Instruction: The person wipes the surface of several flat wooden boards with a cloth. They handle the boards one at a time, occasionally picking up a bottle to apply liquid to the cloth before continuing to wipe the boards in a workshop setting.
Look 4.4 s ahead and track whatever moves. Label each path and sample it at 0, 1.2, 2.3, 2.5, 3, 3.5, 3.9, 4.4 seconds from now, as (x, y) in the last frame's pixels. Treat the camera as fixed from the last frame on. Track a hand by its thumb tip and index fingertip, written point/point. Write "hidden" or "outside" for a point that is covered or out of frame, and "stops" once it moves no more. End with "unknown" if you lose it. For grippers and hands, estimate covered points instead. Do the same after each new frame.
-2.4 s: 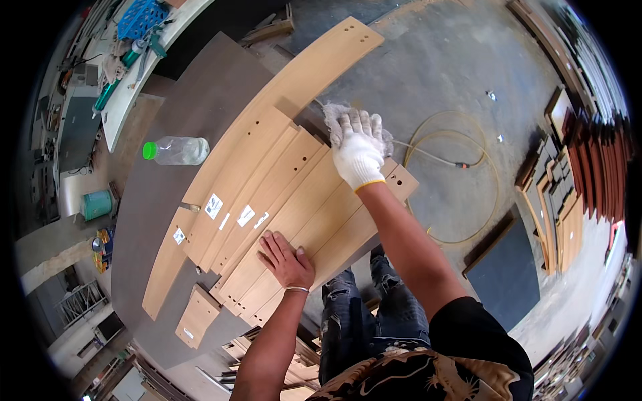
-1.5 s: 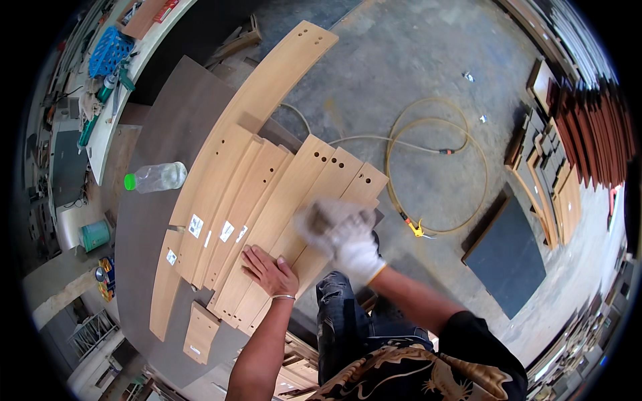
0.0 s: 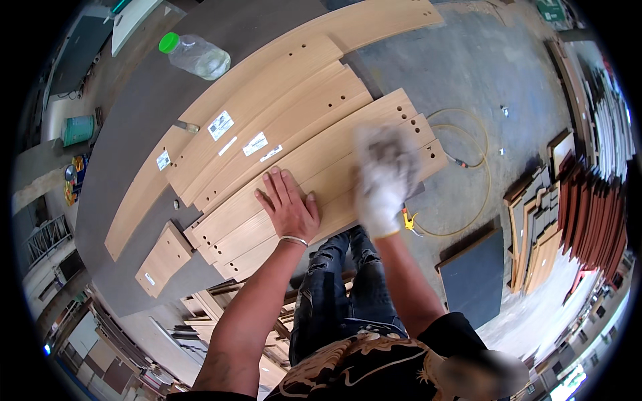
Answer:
grey wiping cloth: (386, 155) (297, 227) (265, 186) (209, 225) (216, 238) (234, 241) (197, 214) (259, 259)
right hand: (362, 175)/(367, 152) (296, 256)/(284, 236) (288, 208)/(269, 203) (228, 240)/(209, 239) (243, 251)/(227, 249) (256, 254)/(236, 252) (216, 226)/(200, 221) (282, 266)/(268, 270)

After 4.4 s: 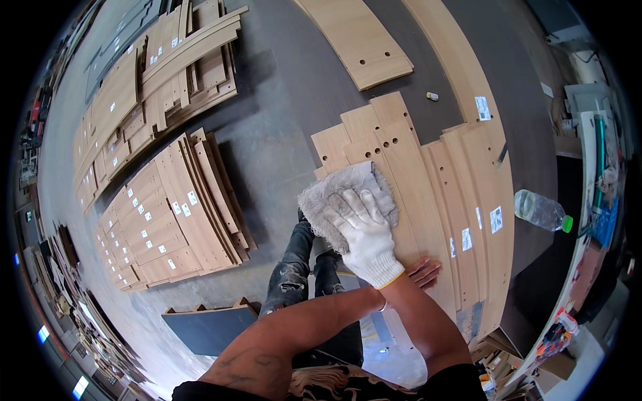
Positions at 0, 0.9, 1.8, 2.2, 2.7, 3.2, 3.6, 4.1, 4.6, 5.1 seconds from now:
grey wiping cloth: (346, 200) (339, 161) (402, 170) (453, 255) (390, 285) (374, 273) (449, 314) (449, 307) stops
left hand: (420, 291)/(439, 275) (424, 293)/(442, 277) (420, 294)/(432, 280) (388, 286)/(410, 278) (382, 169)/(410, 152) (381, 162)/(409, 147) (395, 165)/(418, 149) (405, 168)/(427, 155) (409, 178)/(427, 156) (412, 179)/(428, 156)
right hand: (337, 234)/(330, 211) (323, 197)/(318, 170) (378, 198)/(372, 172) (437, 276)/(453, 253) (361, 286)/(386, 275) (338, 272)/(362, 260) (429, 309)/(451, 308) (406, 259)/(406, 256) (411, 262)/(411, 254) (412, 261)/(411, 257)

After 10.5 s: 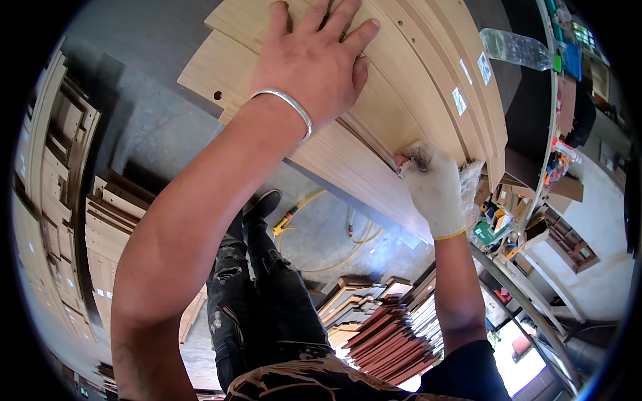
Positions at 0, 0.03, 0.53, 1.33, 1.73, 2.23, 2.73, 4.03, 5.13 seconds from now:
small wax filler stick: hidden hidden hidden hidden outside outside (430, 128) (396, 146) hidden
left hand: (358, 58)/(366, 18) (358, 59)/(366, 19) (354, 58)/(361, 19) (340, 52)/(364, 21) (346, 64)/(362, 27) (353, 67)/(369, 29) (353, 56)/(369, 23) (361, 43)/(362, 7) (368, 49)/(367, 12)
right hand: (405, 162)/(402, 159) (405, 162)/(402, 159) (403, 165)/(400, 160) (408, 165)/(404, 155) (408, 88)/(400, 72) outside (428, 138)/(421, 118) (405, 147)/(395, 134) (400, 148)/(404, 158)

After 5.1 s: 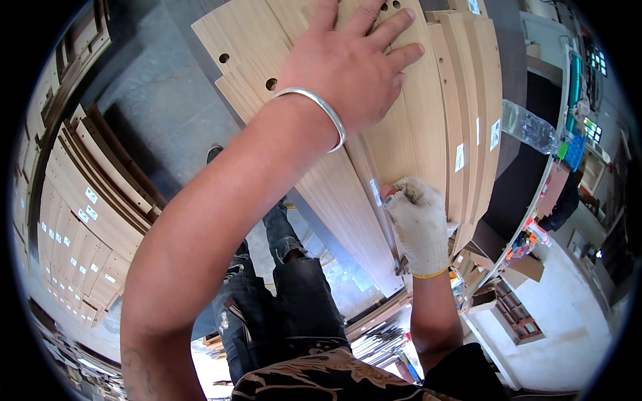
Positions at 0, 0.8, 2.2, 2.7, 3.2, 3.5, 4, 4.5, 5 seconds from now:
left hand: (396, 76)/(410, 41) (393, 79)/(409, 44) (392, 79)/(408, 44) (390, 73)/(407, 45) (388, 72)/(405, 43) (385, 69)/(401, 40) (393, 73)/(409, 42) (395, 74)/(410, 43) (395, 78)/(410, 44)
right hand: (385, 188)/(385, 199) (387, 193)/(385, 194) (386, 188)/(389, 190) (389, 198)/(389, 201) (380, 195)/(380, 198) (382, 196)/(383, 199) (383, 195)/(385, 200) (385, 199)/(386, 200) (390, 201)/(391, 203)

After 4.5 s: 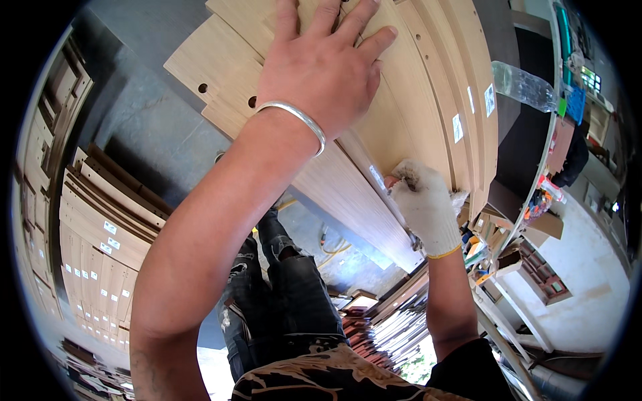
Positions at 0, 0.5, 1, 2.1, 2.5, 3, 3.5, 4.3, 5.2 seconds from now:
small wax filler stick: hidden hidden hidden (397, 188) (419, 147) (404, 26) hidden hidden hidden
left hand: (373, 60)/(382, 25) (374, 64)/(383, 27) (369, 63)/(381, 29) (349, 184)/(374, 146) (353, 185)/(371, 152) (353, 204)/(373, 167) (358, 193)/(362, 170) (374, 199)/(378, 174) (378, 203)/(381, 180)
right hand: (389, 180)/(391, 180) (394, 181)/(396, 183) (388, 177)/(387, 179) (394, 183)/(394, 190) (421, 129)/(403, 128) (398, 6)/(375, 3) (309, 51)/(314, 48) (306, 53)/(320, 55) (311, 58)/(323, 56)

